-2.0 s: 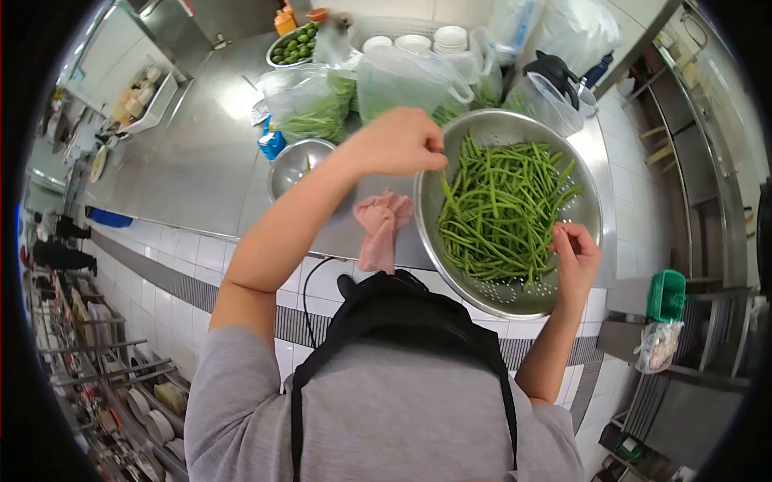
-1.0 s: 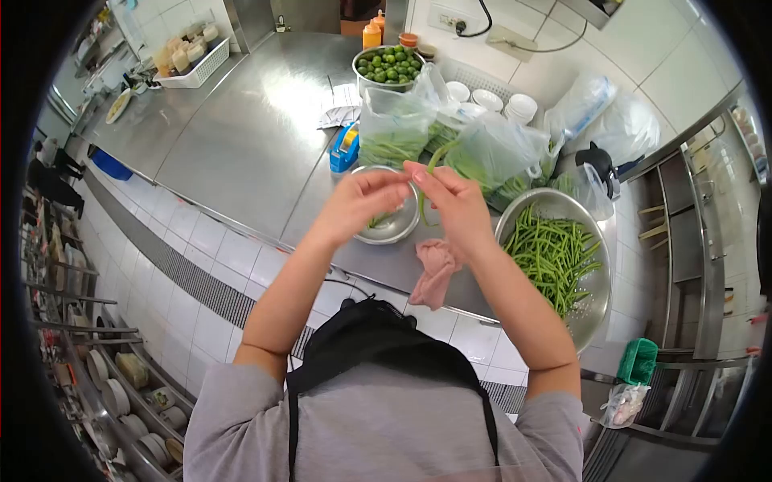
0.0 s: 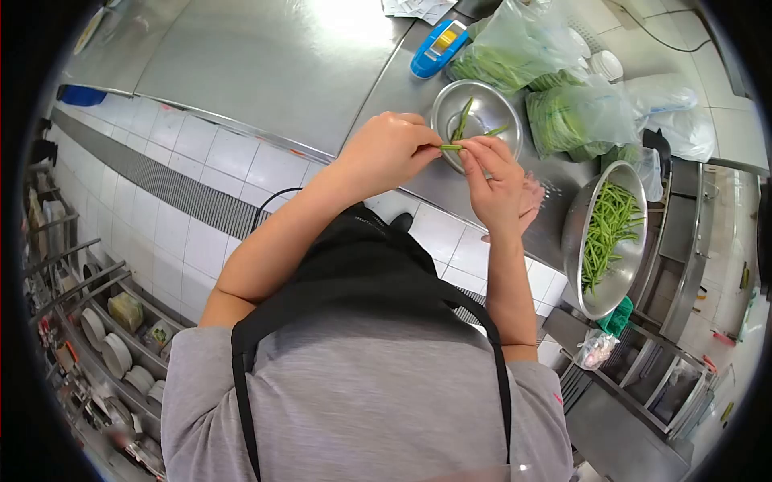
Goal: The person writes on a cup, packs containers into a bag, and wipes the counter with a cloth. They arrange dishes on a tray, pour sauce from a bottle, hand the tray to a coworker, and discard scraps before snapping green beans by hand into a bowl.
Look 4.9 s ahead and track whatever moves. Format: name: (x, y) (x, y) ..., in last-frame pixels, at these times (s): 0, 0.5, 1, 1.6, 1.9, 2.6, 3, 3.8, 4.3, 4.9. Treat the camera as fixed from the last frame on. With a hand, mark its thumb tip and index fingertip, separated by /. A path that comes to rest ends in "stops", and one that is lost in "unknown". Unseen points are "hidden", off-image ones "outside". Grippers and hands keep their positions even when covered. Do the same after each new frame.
handful of green beans: (451, 147) (459, 128) (435, 106) (479, 138) (487, 144) (522, 165) (504, 137) (542, 171) (475, 137) (455, 105)
green bean: hidden hidden hidden hidden hidden hidden hidden (573, 205) (508, 152) (494, 113)
left hand: (437, 149)/(441, 140) (457, 118)/(455, 115) (445, 111)/(452, 112) (497, 146)/(497, 153) (509, 155)/(510, 161) (546, 185)/(547, 185) (534, 157)/(535, 157) (566, 202)/(558, 197) (498, 160)/(499, 152) (497, 116)/(495, 120)
right hand: (459, 155)/(459, 142) (458, 158)/(459, 148) (592, 190)/(592, 185) (603, 217)/(598, 208) (625, 228)/(626, 227) (620, 223)/(617, 229) (624, 215)/(624, 222) (583, 194)/(579, 201) (550, 148)/(555, 131) (523, 140)/(522, 134)

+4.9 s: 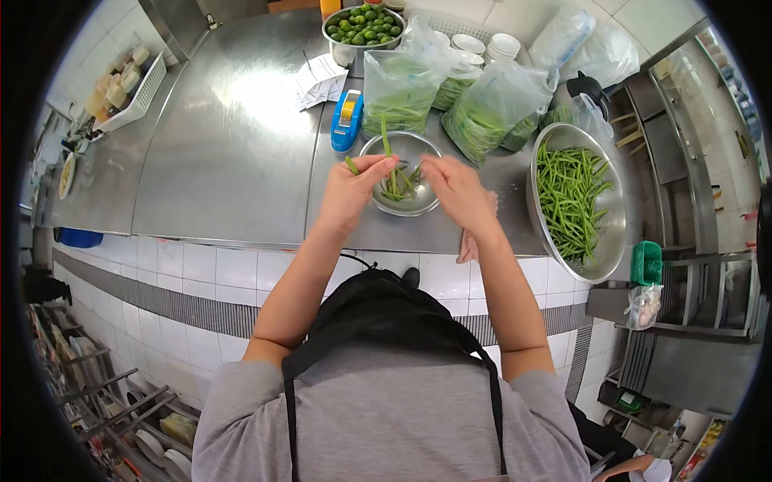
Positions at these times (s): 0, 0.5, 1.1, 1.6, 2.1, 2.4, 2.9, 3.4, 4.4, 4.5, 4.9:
handful of green beans: (355, 167) (353, 156) (398, 171) (464, 155) (391, 159) (365, 155) (371, 171) (372, 173) (385, 170) (391, 172) (436, 180)
green bean: hidden hidden hidden (488, 149) (417, 155) (390, 150) (368, 183) (373, 173) hidden hidden hidden
left hand: (390, 159)/(394, 161) (359, 149)/(368, 150) (421, 169)/(435, 163) (490, 172)/(477, 172) (420, 144)/(424, 152) (376, 134)/(385, 136) (390, 149)/(377, 175) (386, 152)/(372, 179) (385, 137)/(390, 148) (392, 137)/(396, 148) (450, 183)/(441, 173)
right hand: (422, 165)/(424, 160) (417, 178)/(419, 173) (567, 197)/(572, 198) (488, 151)/(489, 155) (429, 176)/(432, 171) (412, 170)/(416, 165) (420, 151)/(410, 131) (417, 153)/(416, 151) (550, 199)/(560, 197) (552, 197)/(561, 196) (471, 180)/(471, 178)

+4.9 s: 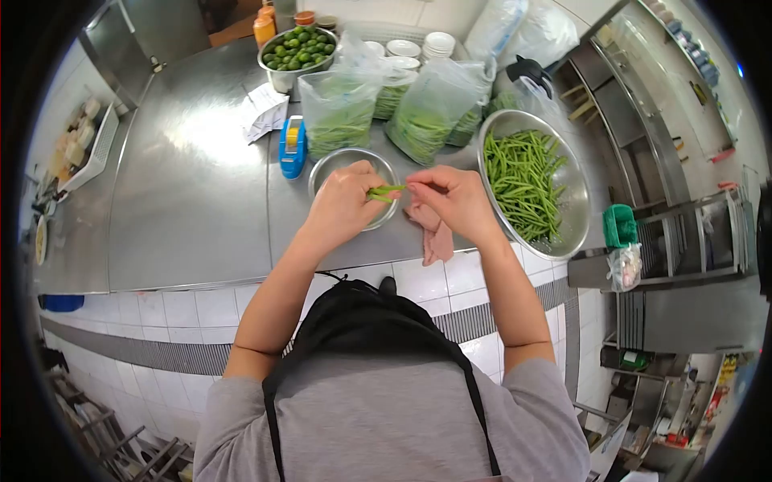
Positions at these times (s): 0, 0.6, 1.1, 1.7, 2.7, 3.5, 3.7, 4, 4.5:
handful of green beans: (381, 193) (339, 190) (304, 185) (290, 189) (274, 192) (327, 210) (357, 188) (439, 141) (309, 162)
left hand: (395, 193)/(385, 185) (351, 192)/(344, 191) (323, 166)/(328, 170) (300, 167)/(303, 171) (277, 183)/(285, 181) (330, 211)/(321, 201) (364, 195)/(353, 189) (449, 149)/(441, 126) (315, 158)/(313, 162)
right hand: (416, 186)/(416, 184) (377, 167)/(376, 162) (359, 186)/(360, 193) (371, 186)/(370, 174) (413, 196)/(414, 193) (520, 174)/(520, 171) (521, 177)/(519, 176) (521, 132)/(523, 132) (362, 172)/(356, 158)

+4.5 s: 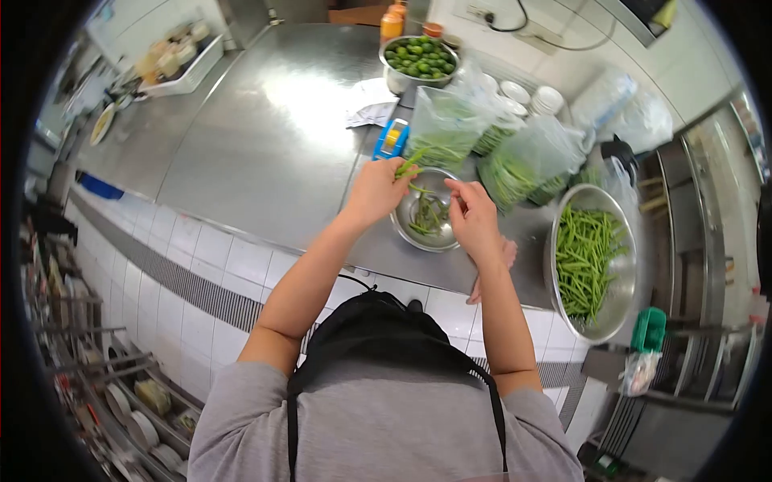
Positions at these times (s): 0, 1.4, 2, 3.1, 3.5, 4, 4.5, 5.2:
handful of green beans: (405, 169) (348, 473) outside (388, 421) (466, 135) (462, 110) hidden hidden
left hand: (413, 167)/(409, 170) (349, 464)/(347, 464) outside (404, 407)/(414, 408) (478, 142)/(477, 137) (459, 121)/(459, 99) (445, 116)/(443, 112) (464, 304)/(472, 296)
right hand: (450, 197)/(450, 182) (344, 464)/(341, 475) outside (431, 404)/(425, 399) (439, 301)/(431, 296) (454, 300)/(452, 294) (418, 336)/(419, 327) (615, 296)/(616, 293)

